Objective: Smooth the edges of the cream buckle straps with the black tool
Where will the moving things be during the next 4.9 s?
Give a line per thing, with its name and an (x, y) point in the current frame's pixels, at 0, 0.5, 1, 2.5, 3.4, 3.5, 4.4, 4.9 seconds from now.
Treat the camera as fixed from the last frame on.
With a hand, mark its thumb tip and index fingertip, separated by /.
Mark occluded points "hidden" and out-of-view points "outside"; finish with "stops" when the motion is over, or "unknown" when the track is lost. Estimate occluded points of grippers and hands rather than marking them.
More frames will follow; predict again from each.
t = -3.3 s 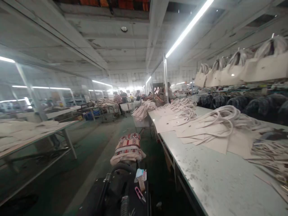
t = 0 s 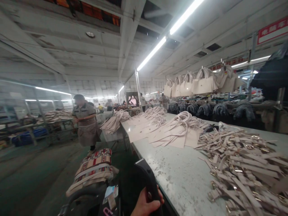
black handheld trimming tool: (148, 180) (169, 185) (190, 195) (196, 189) (177, 189) (175, 189) (181, 191) outside
cream strap with gold buckle: hidden hidden hidden hidden (241, 207) (239, 206) outside outside
left hand: (159, 203)/(158, 188) (183, 213)/(177, 200) outside/(193, 205) outside/(192, 201) (177, 214)/(176, 206) (171, 215)/(172, 209) (181, 210)/(181, 195) outside

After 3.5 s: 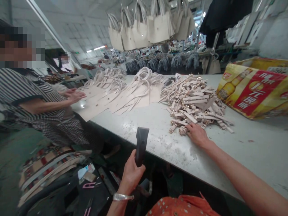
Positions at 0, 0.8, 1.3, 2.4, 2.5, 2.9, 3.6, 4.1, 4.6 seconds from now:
black handheld trimming tool: (141, 146) (146, 145) (168, 152) (177, 152) (176, 153) (175, 155) (175, 152) (178, 149) (177, 153)
cream strap with gold buckle: (186, 130) (190, 151) (194, 158) (194, 156) (194, 156) (193, 156) (190, 152) (191, 152) (193, 156)
left hand: (141, 166)/(141, 161) (148, 158)/(147, 148) (169, 167)/(163, 159) (178, 166)/(171, 160) (178, 167)/(170, 161) (176, 169)/(169, 163) (176, 166)/(169, 162) (180, 162)/(172, 158) (179, 166)/(170, 162)
right hand: (189, 132)/(186, 130) (186, 151)/(185, 148) (191, 156)/(189, 153) (190, 155)/(190, 155) (190, 155)/(190, 156) (190, 154)/(191, 157) (188, 148)/(189, 150) (190, 149)/(190, 149) (190, 155)/(190, 154)

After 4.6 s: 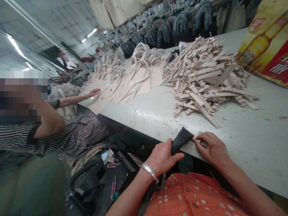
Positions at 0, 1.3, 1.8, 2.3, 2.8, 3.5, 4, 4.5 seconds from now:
black handheld trimming tool: (180, 140) (188, 148) (189, 144) (192, 141) (178, 140) (180, 138) (180, 132) (175, 145)
cream strap with gold buckle: (200, 142) (210, 144) (210, 146) (210, 144) (208, 144) (204, 143) (201, 143) (201, 148)
left hand: (183, 155)/(173, 151) (192, 166)/(181, 158) (194, 162)/(181, 155) (197, 157)/(185, 151) (181, 153)/(172, 149) (184, 152)/(173, 149) (185, 145)/(175, 142) (177, 161)/(169, 156)
right hand: (196, 141)/(197, 140) (202, 143)/(199, 135) (200, 143)/(203, 134) (201, 142)/(204, 136) (202, 144)/(203, 140) (199, 141)/(200, 138) (198, 141)/(200, 140) (198, 148)/(196, 148)

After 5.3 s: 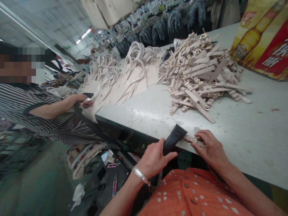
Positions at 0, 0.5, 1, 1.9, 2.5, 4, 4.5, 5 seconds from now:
black handheld trimming tool: (174, 139) (180, 130) (163, 134) (166, 138) (180, 141) (194, 138) (191, 133) (195, 137)
cream strap with gold buckle: (198, 142) (201, 142) (284, 117) stops
cream strap with gold buckle: (202, 111) (202, 111) (202, 111) (198, 133) (204, 140) (210, 142) (207, 140) (210, 142)
left hand: (177, 153)/(167, 151) (183, 144)/(173, 141) (166, 146)/(159, 143) (169, 152)/(162, 149) (182, 157)/(173, 152) (195, 154)/(184, 150) (195, 148)/(184, 145) (198, 151)/(187, 148)
right hand: (193, 143)/(195, 137) (198, 141)/(200, 139) (235, 121)/(237, 115) (194, 132)/(194, 128) (199, 138)/(199, 136) (204, 139)/(209, 123) (204, 140)/(209, 130) (204, 139)/(209, 137)

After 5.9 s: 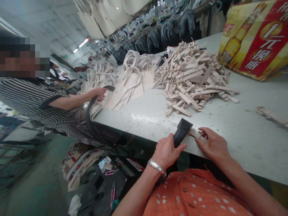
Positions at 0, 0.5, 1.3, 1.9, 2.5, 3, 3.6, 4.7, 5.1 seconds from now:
black handheld trimming tool: (181, 133) (173, 139) (173, 141) (170, 145) (172, 138) (171, 143) (175, 137) (171, 143) (172, 141)
cream strap with gold buckle: (201, 138) (194, 140) (192, 143) (191, 141) (191, 144) (191, 141) (190, 138) (192, 142) (190, 139)
left hand: (185, 144)/(175, 143) (176, 153)/(167, 151) (175, 154)/(167, 154) (172, 158)/(165, 158) (175, 151)/(166, 151) (173, 156)/(166, 157) (177, 150)/(169, 151) (173, 157)/(165, 157) (173, 156)/(165, 154)
right hand: (197, 138)/(199, 130) (193, 141)/(192, 139) (189, 142)/(189, 143) (188, 141)/(190, 142) (187, 142)/(189, 142) (187, 141)/(188, 141) (189, 134)/(190, 135) (188, 140)/(188, 139) (189, 136)/(190, 139)

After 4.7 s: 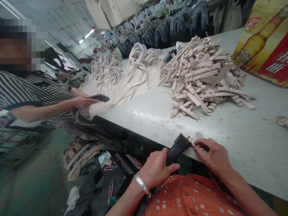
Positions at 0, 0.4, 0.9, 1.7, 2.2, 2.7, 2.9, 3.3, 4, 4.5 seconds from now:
black handheld trimming tool: (177, 149) (178, 146) (177, 144) (177, 145) (176, 143) (178, 143) (178, 144) (178, 145) (184, 146) hidden
left hand: (179, 165)/(170, 163) (180, 164)/(170, 160) (177, 159)/(167, 155) (171, 158)/(165, 152) (171, 155)/(165, 150) (173, 155)/(167, 150) (172, 156)/(167, 151) (174, 160)/(168, 155) (175, 158)/(172, 155) unknown
right hand: (195, 146)/(195, 145) (196, 142)/(197, 145) (199, 141)/(197, 142) (196, 146)/(196, 142) (202, 147)/(196, 140) stops

